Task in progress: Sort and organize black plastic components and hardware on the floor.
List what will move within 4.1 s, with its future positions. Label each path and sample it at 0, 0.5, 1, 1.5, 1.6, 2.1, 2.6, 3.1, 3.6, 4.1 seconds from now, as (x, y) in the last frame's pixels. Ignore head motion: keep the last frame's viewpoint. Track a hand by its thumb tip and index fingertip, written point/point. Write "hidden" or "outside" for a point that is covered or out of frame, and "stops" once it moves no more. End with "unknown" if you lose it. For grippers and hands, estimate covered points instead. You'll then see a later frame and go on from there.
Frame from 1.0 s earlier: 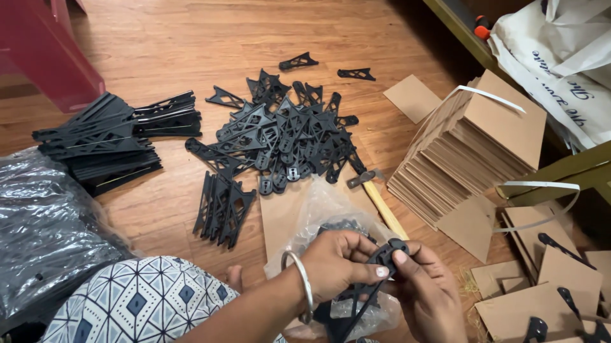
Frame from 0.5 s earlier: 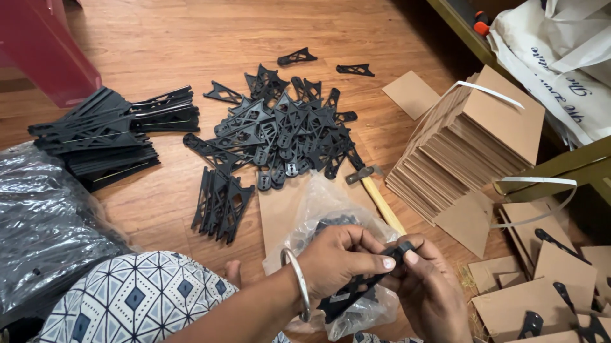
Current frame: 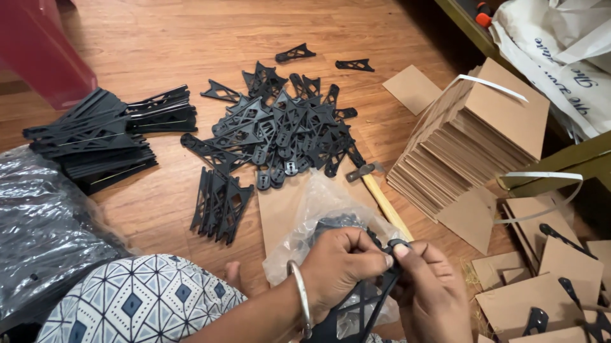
black plastic bracket: (368, 297) (369, 275) (366, 267) (349, 265) (348, 268) (351, 267) hidden hidden hidden hidden
black plastic bracket: (235, 210) (235, 210) (235, 210) (235, 210) (235, 210) (235, 210) (235, 210) (235, 210) (264, 208) (265, 205)
left hand: (388, 259)/(379, 261) (374, 269)/(371, 260) (356, 267)/(354, 257) (373, 233)/(363, 238) (373, 228)/(361, 245) (360, 241)/(333, 236) (262, 223)/(258, 211) (247, 225)/(247, 218) (229, 242)/(248, 233) (239, 238)/(242, 234)
right hand: (408, 250)/(403, 257) (389, 260)/(384, 241) (368, 262)/(375, 248) (352, 271)/(356, 269) (348, 272)/(355, 270) (362, 272)/(363, 263) (366, 199)/(362, 196) (341, 255)/(354, 249) (355, 259)/(361, 256) (368, 268)/(367, 260)

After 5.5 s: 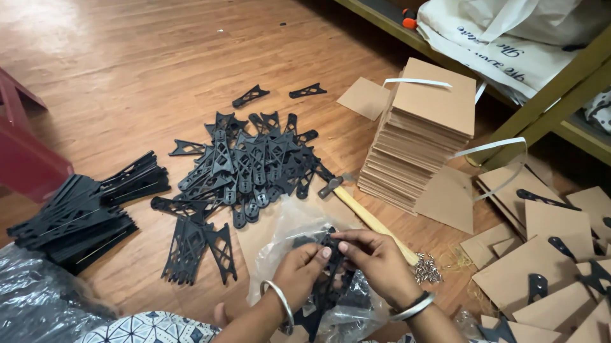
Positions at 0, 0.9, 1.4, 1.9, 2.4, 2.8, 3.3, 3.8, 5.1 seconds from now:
black plastic bracket: (323, 281) (314, 272) (298, 278) (267, 151) hidden hidden hidden hidden hidden
black plastic bracket: (221, 252) (221, 252) (221, 252) (221, 252) (221, 252) (239, 237) (337, 247) (348, 264) (336, 275)
small black plastic clip: hidden hidden hidden hidden hidden hidden (380, 239) (355, 234) (341, 242)
left hand: (327, 250)/(337, 261) (317, 244)/(319, 247) (318, 244)/(306, 250) (209, 231)/(214, 218) (230, 251)/(230, 244) (232, 234)/(235, 230) (332, 256)/(342, 224) (347, 270)/(358, 257) (341, 255)/(338, 257)
right hand: (343, 246)/(333, 238) (328, 249)/(324, 246) (328, 256)/(327, 254) (291, 163)/(296, 152) (334, 264)/(327, 261) (327, 269)/(328, 262) (392, 238)/(382, 230) (365, 239)/(353, 227) (347, 244)/(347, 245)

